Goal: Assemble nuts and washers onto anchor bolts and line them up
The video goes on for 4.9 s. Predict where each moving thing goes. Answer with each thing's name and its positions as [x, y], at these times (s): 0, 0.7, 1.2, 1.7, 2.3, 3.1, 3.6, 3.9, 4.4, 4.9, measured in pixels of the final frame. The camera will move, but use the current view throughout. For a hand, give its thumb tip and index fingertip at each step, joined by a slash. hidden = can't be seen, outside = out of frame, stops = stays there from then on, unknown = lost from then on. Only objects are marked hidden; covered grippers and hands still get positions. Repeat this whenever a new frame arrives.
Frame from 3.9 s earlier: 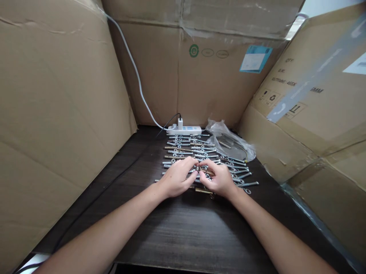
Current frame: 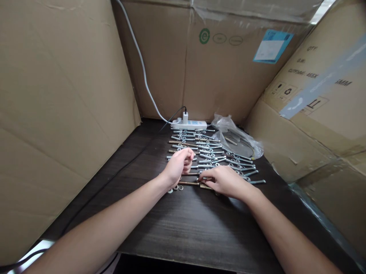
left hand: [193, 156]/[191, 159] [191, 157]/[189, 163] [193, 164]/[189, 172] [194, 166]/[189, 174] stops
right hand: [207, 181]/[200, 183] [204, 181]/[196, 178] [203, 184]/[199, 178] [204, 184]/[201, 179] [204, 182]/[202, 179] [203, 187]/[199, 181] [203, 182]/[209, 182] [207, 194]/[208, 195] [208, 206]/[207, 204] [203, 197]/[203, 194]

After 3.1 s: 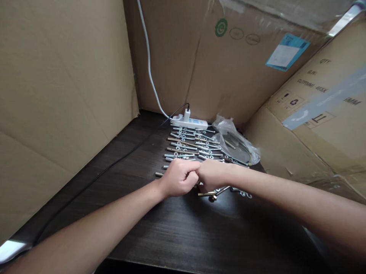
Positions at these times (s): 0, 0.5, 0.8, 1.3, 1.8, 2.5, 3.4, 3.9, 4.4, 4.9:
short brass anchor bolt: hidden hidden hidden hidden hidden [208, 272] [199, 172] [207, 164] [227, 181] [246, 197]
silver flat washer: hidden hidden hidden [182, 214] [182, 214] [196, 244] [198, 169] hidden hidden hidden
left hand: [194, 173]/[190, 180] [193, 172]/[190, 180] [194, 173]/[190, 180] [194, 173]/[190, 180] [193, 171]/[190, 179] [193, 169]/[187, 177] [192, 156]/[192, 166] [205, 159]/[201, 168] [214, 179]/[207, 184] [230, 193]/[224, 191]
right hand: [201, 190]/[196, 183] [201, 186]/[207, 185] [205, 198]/[206, 199] [205, 212]/[204, 209] [201, 201]/[200, 198] outside/[196, 243] [195, 177]/[192, 163] [208, 171]/[202, 158] [243, 189]/[239, 194] [252, 200]/[244, 197]

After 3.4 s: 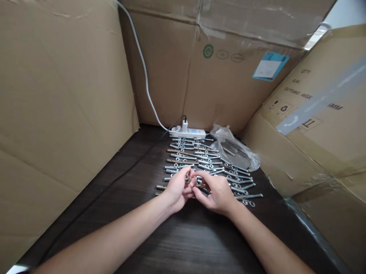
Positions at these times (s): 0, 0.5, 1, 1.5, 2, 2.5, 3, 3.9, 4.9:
short brass anchor bolt: [200, 183] [206, 175] [227, 191] [247, 205] [234, 204] hidden hidden [231, 203] [231, 203]
silver flat washer: [198, 180] hidden hidden hidden hidden hidden hidden [234, 210] [234, 210]
left hand: [192, 168]/[192, 178] [204, 171]/[201, 179] [214, 190]/[208, 195] [233, 203]/[226, 202] [229, 205]/[227, 203] [246, 231]/[244, 228] [240, 220]/[244, 218] [180, 171]/[182, 174] [158, 200]/[160, 195]
right hand: [196, 189]/[193, 175] [208, 182]/[201, 169] [244, 198]/[242, 204] [256, 209]/[247, 206] [250, 208]/[240, 203] [252, 207]/[242, 201] [257, 205]/[250, 206] [245, 217]/[236, 217] [192, 198]/[192, 199]

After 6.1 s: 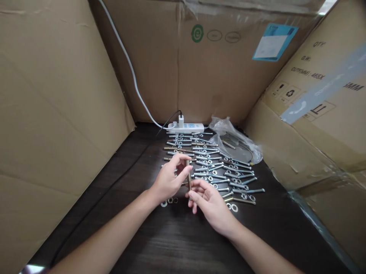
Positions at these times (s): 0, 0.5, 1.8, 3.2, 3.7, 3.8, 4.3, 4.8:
long brass anchor bolt: [189, 177] [193, 178] [194, 175] [179, 160] [180, 161] [183, 164] [199, 181] [200, 178]
large flat washer: [164, 204] [164, 204] hidden hidden [189, 185] [206, 164] stops
left hand: [190, 168]/[191, 162] [191, 177]/[196, 162] [193, 184]/[196, 162] [178, 170]/[179, 146] [181, 171]/[180, 147] [186, 176]/[186, 150] [196, 193]/[205, 167] [196, 190]/[204, 167]
right hand: [188, 191]/[188, 188] [194, 186]/[190, 181] [195, 187]/[190, 183] [163, 208]/[164, 202] [190, 189]/[184, 189] [211, 168]/[206, 167] [206, 169]/[200, 168] [204, 171]/[204, 163]

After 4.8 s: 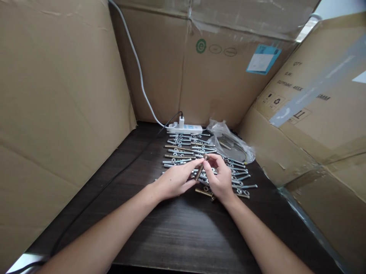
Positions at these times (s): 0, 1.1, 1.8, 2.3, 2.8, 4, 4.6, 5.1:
long brass anchor bolt: [200, 170] [198, 172] [196, 174] [184, 155] [184, 155] [200, 175] stops
small spring washer: hidden hidden hidden [179, 194] [177, 194] [203, 159] [204, 160] [201, 161]
left hand: [196, 182]/[204, 161] [196, 183]/[203, 163] [198, 185]/[203, 159] [189, 166]/[183, 141] [190, 166]/[182, 141] [201, 190]/[205, 159] [201, 188]/[203, 164] [202, 191]/[204, 159]
right hand: [204, 164]/[205, 157] [203, 166]/[201, 156] [198, 170]/[196, 167] [182, 194]/[181, 193] [179, 197]/[179, 195] [205, 160]/[200, 160] [206, 159]/[203, 161] [204, 163]/[201, 161]

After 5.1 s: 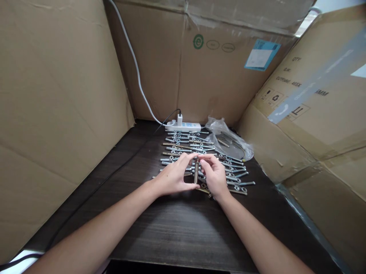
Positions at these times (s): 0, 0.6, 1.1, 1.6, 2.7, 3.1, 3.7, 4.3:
long brass anchor bolt: [196, 172] [178, 150] [181, 154] [192, 169] [200, 171] [201, 172] [200, 174] [197, 177]
brass hex nut: [170, 191] [170, 191] [171, 194] [200, 158] [202, 156] [201, 157] [199, 161] [196, 164]
left hand: [199, 188]/[201, 156] [186, 164]/[177, 140] [188, 168]/[179, 143] [198, 186]/[194, 156] [201, 188]/[201, 162] [201, 188]/[202, 163] [200, 190]/[203, 158] [196, 192]/[201, 163]
right hand: [201, 160]/[198, 159] [199, 166]/[195, 164] [172, 196]/[171, 193] [203, 157]/[198, 155] [204, 157]/[199, 153] [203, 157]/[199, 154] [202, 158]/[197, 157] [199, 161]/[194, 161]

